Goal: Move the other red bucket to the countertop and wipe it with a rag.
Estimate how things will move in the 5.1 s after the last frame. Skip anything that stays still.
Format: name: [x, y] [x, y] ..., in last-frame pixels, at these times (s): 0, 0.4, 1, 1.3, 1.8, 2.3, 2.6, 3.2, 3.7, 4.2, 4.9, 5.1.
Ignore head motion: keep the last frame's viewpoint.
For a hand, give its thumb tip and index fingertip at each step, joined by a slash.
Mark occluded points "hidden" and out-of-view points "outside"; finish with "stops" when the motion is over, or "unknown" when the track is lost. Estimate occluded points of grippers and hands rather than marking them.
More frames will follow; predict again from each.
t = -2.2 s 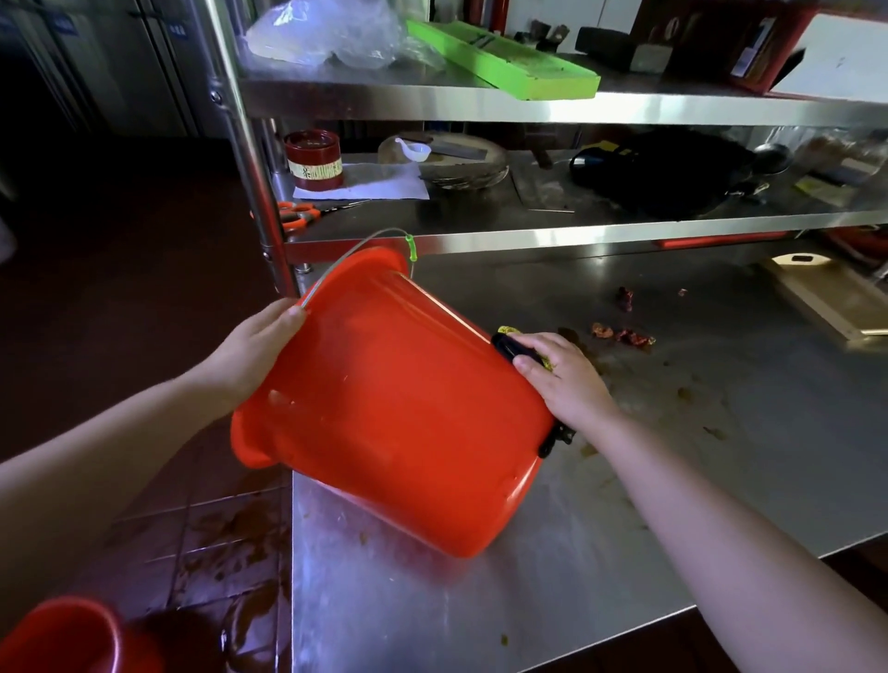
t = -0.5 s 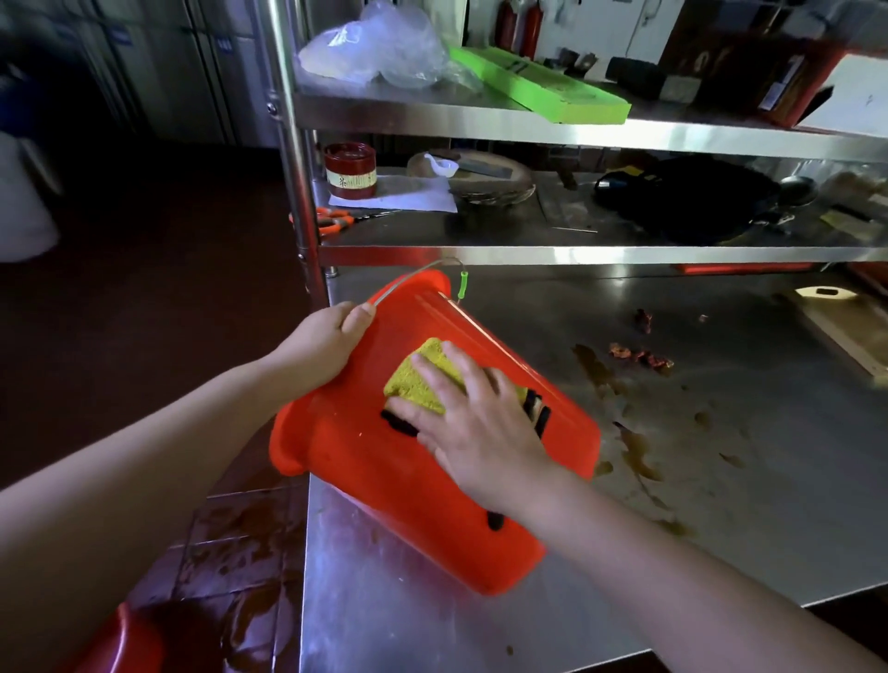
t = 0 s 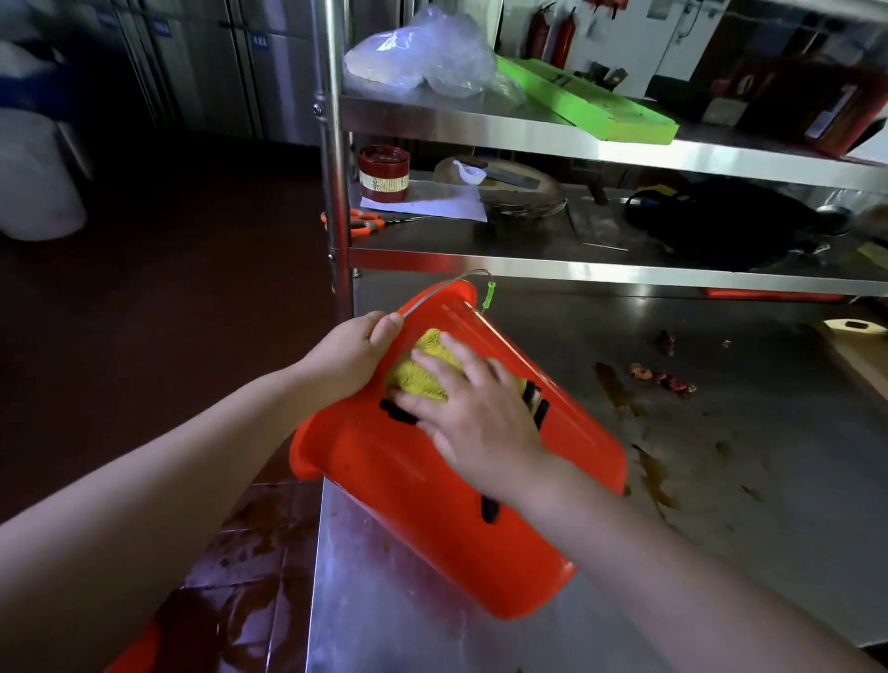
red plastic bucket: [455, 451] [455, 451] [468, 446] [472, 460] [496, 435] [475, 448] [487, 448] [491, 432] [498, 424] [491, 422] [508, 429] [512, 426]
yellow and black rag: [433, 375] [450, 318] [457, 388] [495, 355] [494, 340] [485, 304] [458, 332] [557, 371] [601, 453] [616, 429] [610, 378] [618, 368]
left hand: [401, 310]/[402, 326] [397, 308]/[402, 324] [418, 296]/[416, 315] [429, 283]/[440, 320] [393, 366]/[393, 410] [396, 343]/[387, 392] [413, 319]/[410, 365] [442, 304]/[435, 350] [460, 292]/[446, 337] [464, 278]/[444, 313] [398, 370]/[412, 385] [419, 345]/[422, 365]
right hand: [421, 422]/[393, 399] [438, 343]/[422, 319] [457, 432]/[426, 413] [487, 374]/[468, 350] [486, 373]/[464, 343] [478, 318]/[467, 302] [456, 368]/[439, 348] [555, 397]/[535, 367] [590, 492]/[568, 461] [604, 465]/[589, 429] [600, 389]/[588, 360] [612, 380]/[601, 355]

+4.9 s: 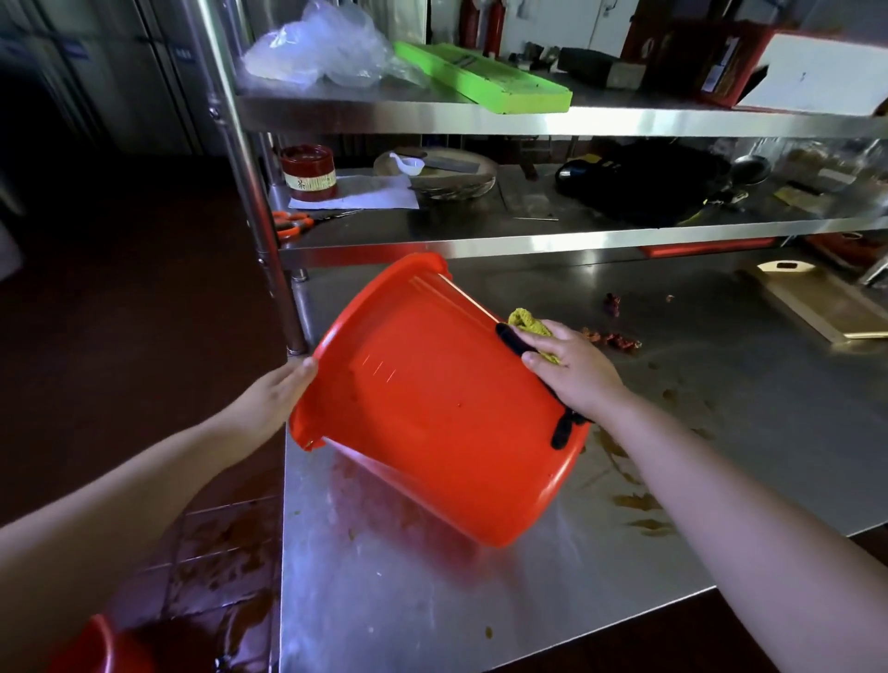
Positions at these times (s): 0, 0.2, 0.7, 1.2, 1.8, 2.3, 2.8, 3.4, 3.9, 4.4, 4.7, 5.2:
red plastic bucket: [437, 400] [443, 397] [440, 413] [436, 412] [435, 420] [443, 394] [429, 425] [413, 441] [428, 428] [427, 416] [437, 407] [437, 401]
yellow and black rag: [529, 337] [537, 328] [534, 410] [455, 394] [401, 366] [404, 322] [427, 282] [432, 314] [389, 354] [412, 292] [420, 390] [471, 408]
left hand: [318, 357]/[340, 371] [339, 331]/[349, 351] [349, 320]/[346, 367] [350, 310]/[352, 357] [342, 321]/[345, 365] [364, 304]/[375, 345] [342, 335]/[343, 382] [342, 282]/[353, 313] [322, 343]/[334, 372] [346, 320]/[341, 366] [350, 317]/[350, 355] [388, 332]/[365, 357]
right hand: [520, 349]/[507, 323] [532, 339]/[522, 317] [525, 449]/[505, 418] [450, 435]/[423, 411] [400, 412]/[372, 390] [401, 364]/[382, 351] [423, 296]/[412, 279] [433, 331]/[410, 309] [396, 395]/[364, 385] [411, 320]/[390, 298] [428, 432]/[396, 426] [467, 452]/[446, 434]

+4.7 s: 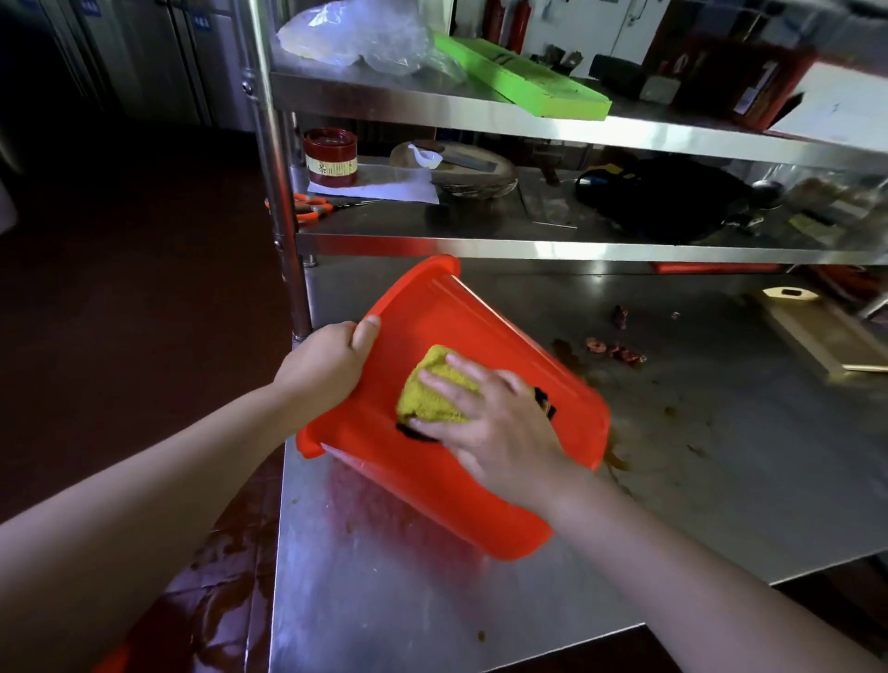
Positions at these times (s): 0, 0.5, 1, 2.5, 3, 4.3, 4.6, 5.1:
red plastic bucket: [455, 409] [455, 403] [459, 395] [450, 409] [454, 406] [440, 399] [444, 396] [448, 395]
yellow and black rag: [441, 391] [490, 413] [593, 383] [506, 318] [415, 362] [514, 326] [495, 382] [565, 359]
left hand: [375, 310]/[370, 349] [411, 329]/[384, 352] [422, 316]/[388, 341] [333, 355]/[316, 345] [346, 341]/[335, 362] [390, 316]/[369, 320] [400, 309]/[373, 316] [406, 308]/[383, 311]
right hand: [446, 434]/[414, 425] [484, 457]/[463, 437] [585, 399]/[578, 372] [503, 331]/[488, 309] [412, 411]/[381, 387] [513, 342]/[495, 320] [496, 427]/[469, 399] [564, 375]/[552, 349]

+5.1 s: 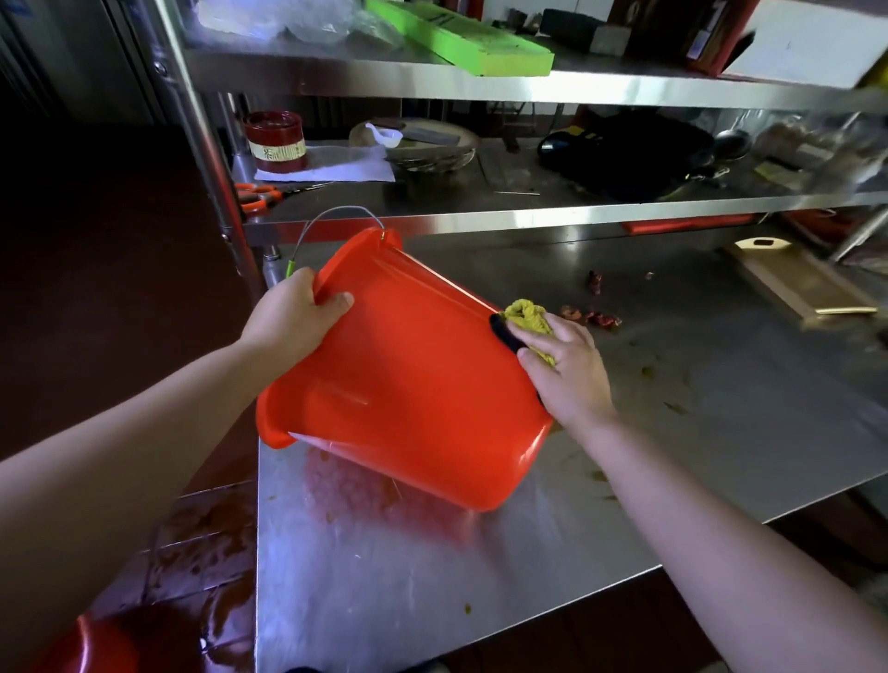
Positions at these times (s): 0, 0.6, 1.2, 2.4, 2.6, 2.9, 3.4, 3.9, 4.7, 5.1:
red plastic bucket: [405, 375] [393, 398] [399, 384] [373, 405] [373, 404] [388, 392] [395, 379] [404, 365] [405, 372] [412, 364]
yellow and black rag: [522, 326] [512, 328] [463, 289] [325, 298] [355, 263] [338, 381] [450, 403] [542, 356] [475, 317] [481, 302]
left hand: [351, 289]/[330, 295] [350, 286]/[326, 291] [270, 349]/[290, 372] [273, 312]/[296, 345] [278, 307]/[302, 338] [310, 299]/[311, 326] [347, 293]/[330, 303] [373, 266]/[358, 282] [370, 239]/[353, 256] [294, 338]/[301, 358]
right hand: [522, 343]/[508, 318] [513, 338]/[498, 319] [462, 302]/[448, 283] [329, 324]/[304, 313] [350, 281]/[329, 261] [354, 429]/[324, 423] [455, 444]/[423, 430] [531, 384]/[523, 353] [475, 342]/[457, 310] [478, 327]/[462, 297]

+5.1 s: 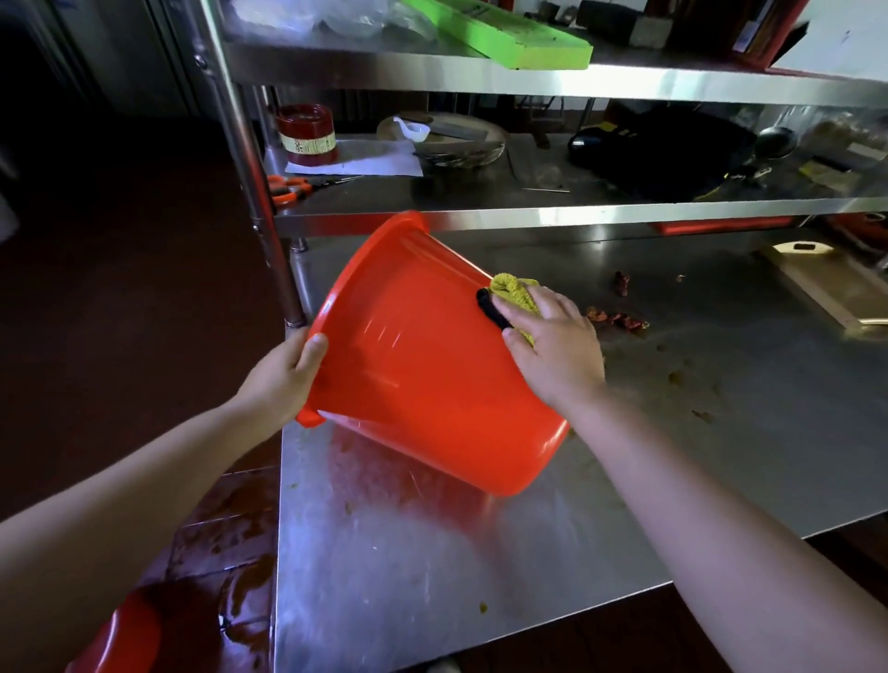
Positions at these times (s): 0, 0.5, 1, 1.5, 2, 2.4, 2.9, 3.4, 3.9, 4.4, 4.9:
red plastic bucket: [437, 361] [423, 371] [432, 374] [437, 380] [418, 386] [454, 393] [452, 393] [453, 392] [465, 395] [434, 394] [430, 400]
yellow and black rag: [509, 301] [530, 330] [383, 346] [410, 322] [545, 336] [452, 329] [577, 340] [555, 323] [421, 312] [550, 337] [529, 336]
left hand: [322, 330]/[328, 351] [340, 284]/[344, 321] [326, 300]/[333, 340] [322, 324]/[327, 368] [325, 323]/[328, 329] [362, 301]/[364, 320] [352, 363]/[360, 355] [355, 378]/[362, 372] [377, 290]/[385, 315] [342, 353]/[354, 346] [342, 391]/[340, 376]
right hand: [506, 326]/[490, 296] [523, 362]/[510, 328] [371, 403]/[349, 363] [371, 370]/[379, 315] [537, 365]/[533, 328] [419, 377]/[421, 323] [556, 365]/[563, 334] [544, 347]/[542, 315] [401, 368]/[391, 325] [527, 363]/[531, 330] [515, 361]/[513, 330]

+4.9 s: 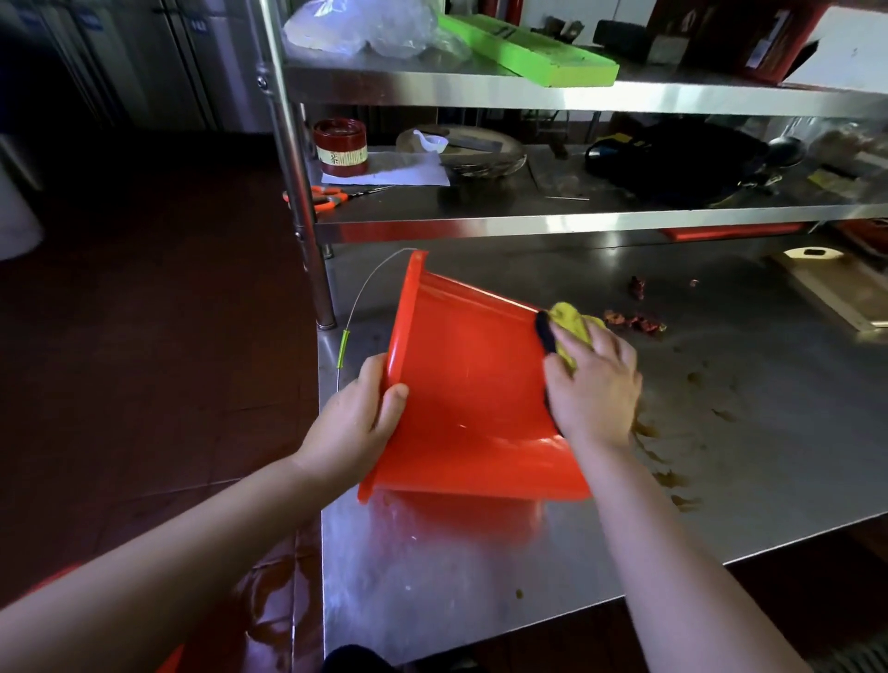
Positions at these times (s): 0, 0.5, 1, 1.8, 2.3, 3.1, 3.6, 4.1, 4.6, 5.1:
red plastic bucket: [483, 389] [501, 389] [474, 372] [474, 384] [483, 389] [469, 405] [487, 337] [485, 339] [475, 349] [487, 344]
yellow and black rag: [568, 332] [477, 310] [580, 323] [589, 337] [437, 306] [574, 344] [488, 297] [502, 261] [550, 292] [481, 260]
left hand: [404, 380]/[399, 367] [416, 292]/[416, 325] [391, 339]/[396, 337] [398, 285]/[367, 256] [392, 297]/[362, 256] [411, 276]/[413, 301] [431, 259]/[424, 293] [443, 319]/[438, 311] [460, 280]/[439, 269] [432, 257]/[421, 272]
right hand: [555, 355]/[551, 327] [462, 349]/[454, 314] [568, 343]/[567, 317] [582, 361]/[574, 332] [430, 344]/[421, 307] [559, 372]/[555, 345] [459, 335]/[465, 288] [481, 293]/[477, 254] [545, 308]/[541, 275] [465, 294]/[459, 261]

